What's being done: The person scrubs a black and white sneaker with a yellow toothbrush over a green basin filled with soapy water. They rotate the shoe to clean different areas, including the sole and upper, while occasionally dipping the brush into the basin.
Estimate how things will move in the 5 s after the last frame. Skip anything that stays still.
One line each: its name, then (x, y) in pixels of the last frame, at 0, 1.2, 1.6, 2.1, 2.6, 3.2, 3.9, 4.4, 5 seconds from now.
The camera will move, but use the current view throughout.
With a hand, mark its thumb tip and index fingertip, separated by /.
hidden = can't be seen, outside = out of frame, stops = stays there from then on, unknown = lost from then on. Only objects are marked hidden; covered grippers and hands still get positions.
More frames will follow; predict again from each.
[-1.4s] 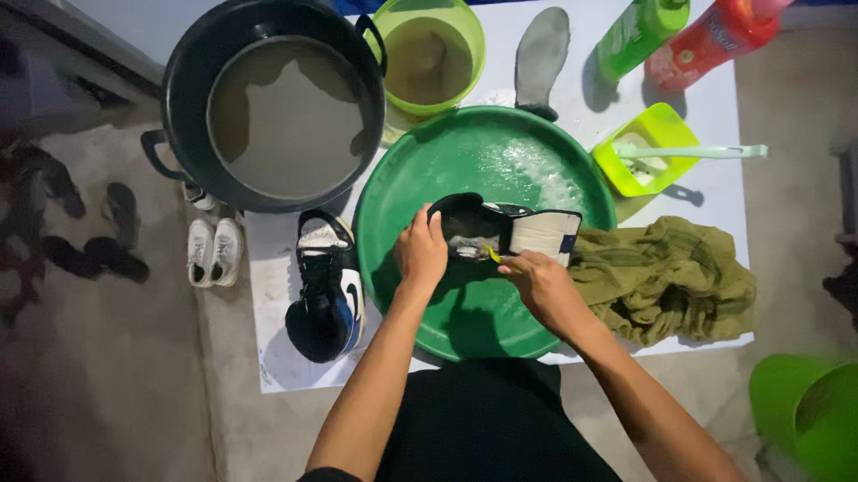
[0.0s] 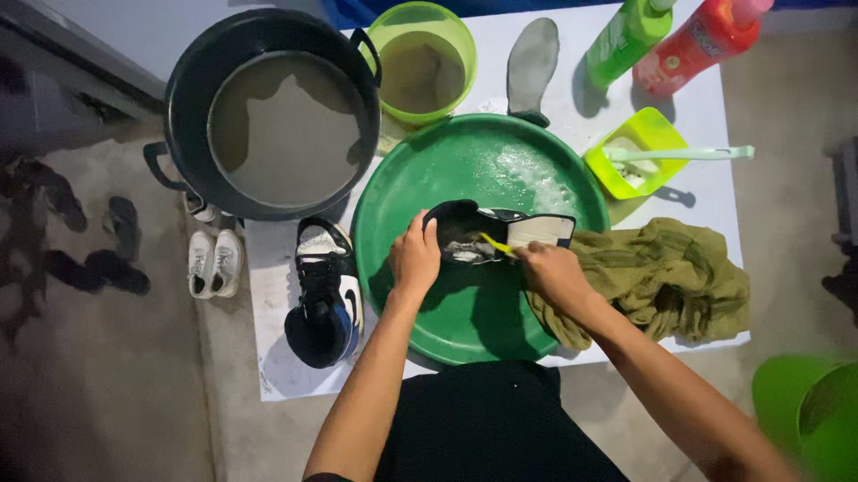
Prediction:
yellow toothbrush: (500, 246) (573, 205) (516, 196) (556, 213) (638, 185) (655, 204) (499, 276) (487, 254) (475, 257)
left hand: (431, 220)/(426, 210) (434, 231)/(415, 205) (503, 250)/(481, 221) (458, 237)/(448, 229) (467, 237)/(456, 228) (456, 253)/(443, 251) (467, 256)/(459, 257) (458, 249)/(457, 253) (457, 248)/(460, 249)
right hand: (524, 264)/(514, 252) (545, 247)/(563, 252) (495, 244)/(497, 245) (569, 241)/(569, 263) (646, 195)/(648, 191) (661, 210)/(667, 201) (491, 320)/(492, 297) (484, 306)/(483, 275) (487, 311)/(476, 278)

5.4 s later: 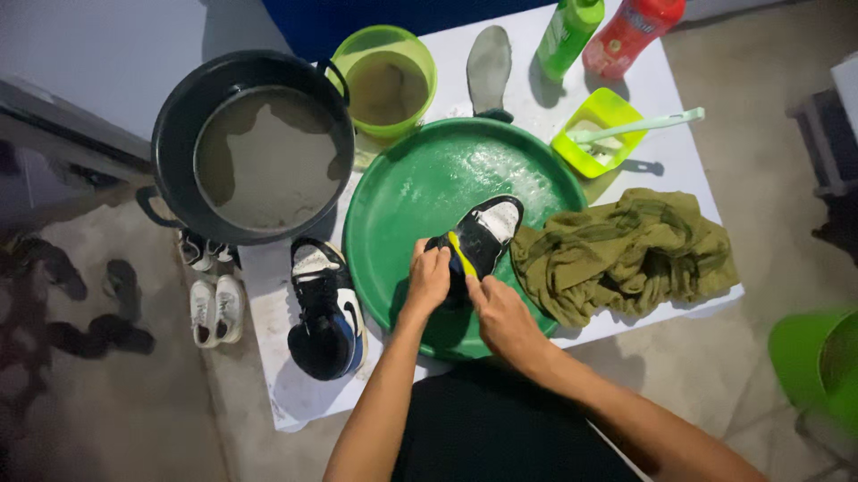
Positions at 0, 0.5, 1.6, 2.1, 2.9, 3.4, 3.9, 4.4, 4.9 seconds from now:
black and white sneaker: (477, 241) (478, 241) (479, 243) (477, 242) (464, 243) (460, 243) (460, 242) (461, 241) (468, 241)
yellow toothbrush: (464, 258) (465, 256) (459, 258) (454, 258) (472, 239) (463, 242) (468, 244) (456, 256) (525, 211)
left hand: (446, 248)/(449, 249) (447, 249)/(449, 253) (442, 251)/(449, 251) (436, 248)/(442, 246) (424, 240)/(430, 238) (419, 246)/(423, 242) (423, 250)/(428, 245) (420, 248)/(426, 247) (446, 247)/(435, 252)
right hand: (487, 302)/(473, 271) (489, 295)/(476, 269) (492, 309)/(472, 276) (492, 304)/(474, 274) (499, 283)/(489, 249) (495, 269)/(482, 248) (489, 256)/(499, 272) (482, 256)/(487, 270) (545, 221)/(545, 241)

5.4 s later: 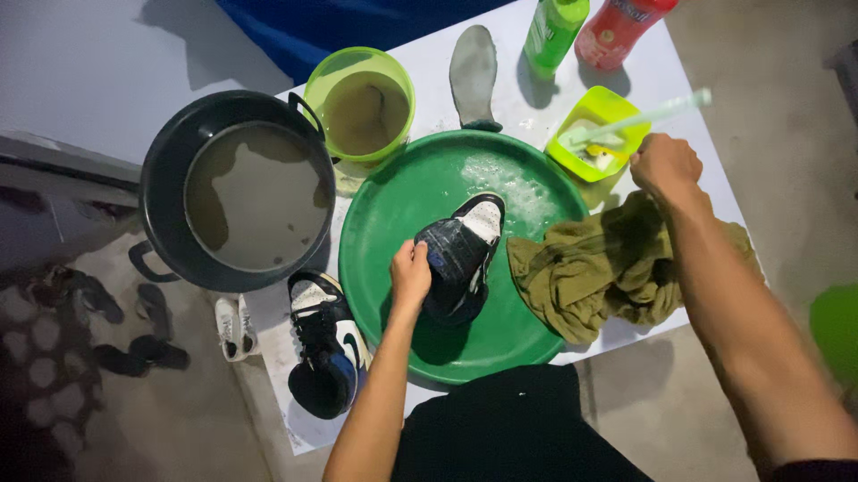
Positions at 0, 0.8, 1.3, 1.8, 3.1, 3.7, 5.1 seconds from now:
black and white sneaker: (461, 257) (464, 255) (462, 250) (461, 251) (458, 250) (443, 226) (440, 231)
yellow toothbrush: (614, 157) (608, 180) (477, 248) (480, 239) (464, 243) (453, 215) (458, 218)
left hand: (422, 240)/(421, 249) (432, 231)/(441, 231) (426, 230)/(433, 229) (420, 236)/(424, 239) (415, 229)/(420, 244) (398, 205)/(405, 206) (394, 214)/(398, 218)
right hand: (629, 159)/(641, 155) (608, 184)/(612, 189) (499, 255)/(508, 259) (496, 254)/(502, 265) (482, 246)/(488, 257) (464, 217)/(480, 232) (474, 223)/(496, 228)

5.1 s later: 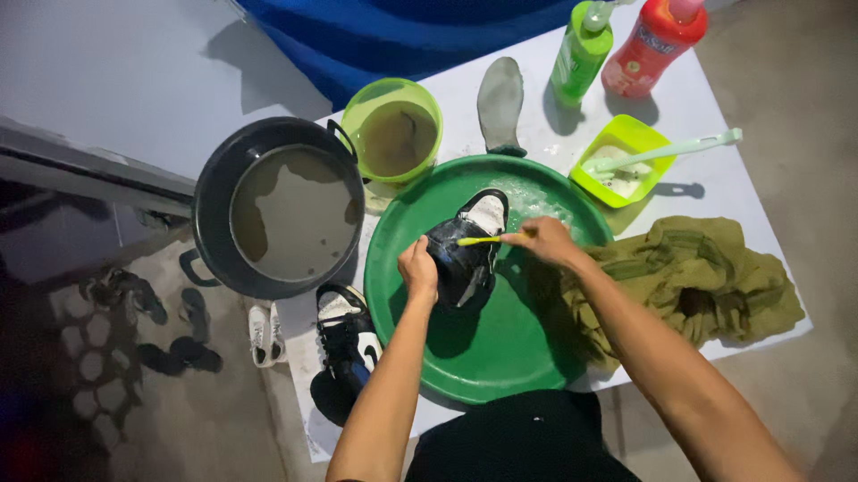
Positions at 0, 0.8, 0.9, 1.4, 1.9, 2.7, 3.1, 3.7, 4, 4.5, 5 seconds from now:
yellow toothbrush: (484, 240) (622, 187) (623, 185) (507, 230) (486, 254) (495, 246) (496, 254) (495, 240) (475, 252) (484, 238) (469, 255)
right hand: (499, 245)/(522, 251) (645, 190)/(642, 185) (645, 193)/(639, 186) (531, 241)/(536, 242) (507, 260)/(511, 264) (512, 254)/(515, 254) (518, 248)/(525, 249) (517, 244)/(523, 247) (497, 251)/(499, 257) (503, 251)/(505, 257) (490, 258)/(491, 265)

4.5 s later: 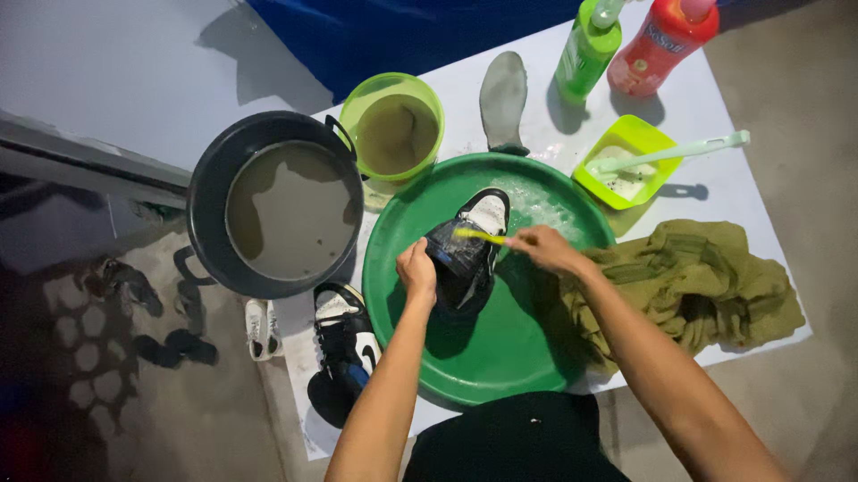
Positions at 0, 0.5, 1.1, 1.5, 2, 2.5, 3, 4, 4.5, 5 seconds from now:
yellow toothbrush: (484, 237) (469, 254) (468, 235) (464, 239) (461, 248) (485, 232) (504, 238) (512, 228) (489, 228) (514, 232)
left hand: (423, 239)/(425, 240) (421, 237)/(426, 240) (422, 239)/(427, 239) (422, 239)/(430, 247) (425, 236)/(433, 245) (424, 237)/(432, 247) (421, 234)/(428, 241) (422, 236)/(429, 248) (435, 243)/(422, 232) (457, 286)/(462, 270)
right hand: (504, 251)/(505, 256) (490, 257)/(490, 265) (489, 249)/(495, 254) (484, 251)/(492, 257) (487, 254)/(496, 264) (499, 251)/(507, 260) (513, 260)/(519, 268) (527, 229)/(547, 227) (508, 237)/(522, 255) (535, 241)/(540, 264)

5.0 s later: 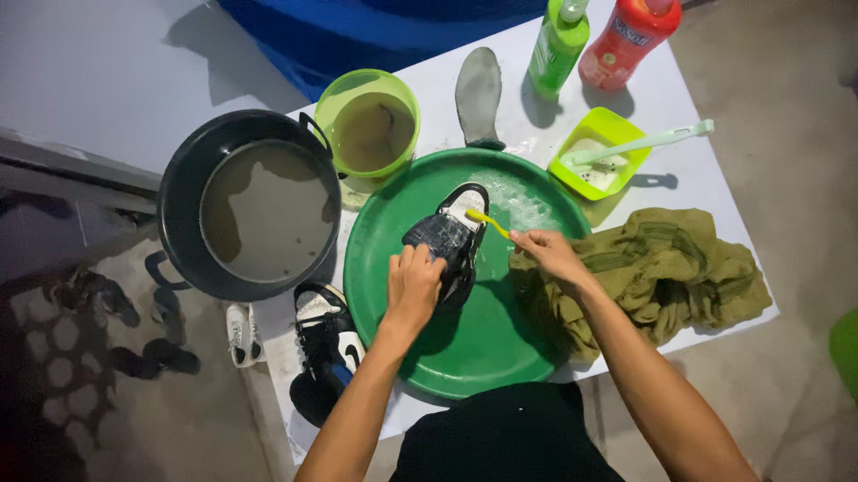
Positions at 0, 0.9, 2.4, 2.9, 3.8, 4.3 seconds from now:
black and white sneaker: (446, 246) (448, 267) stops
yellow toothbrush: (493, 225) (472, 273) (616, 165) (464, 257) (458, 256) (469, 248)
left hand: (439, 280)/(443, 264) (438, 260)/(436, 249) (424, 236)/(425, 228) stops
right hand: (514, 233)/(520, 256) (451, 308)/(461, 313) (638, 171)/(650, 169) (487, 271)/(492, 279) (471, 281)/(478, 298) (486, 264)/(505, 281)

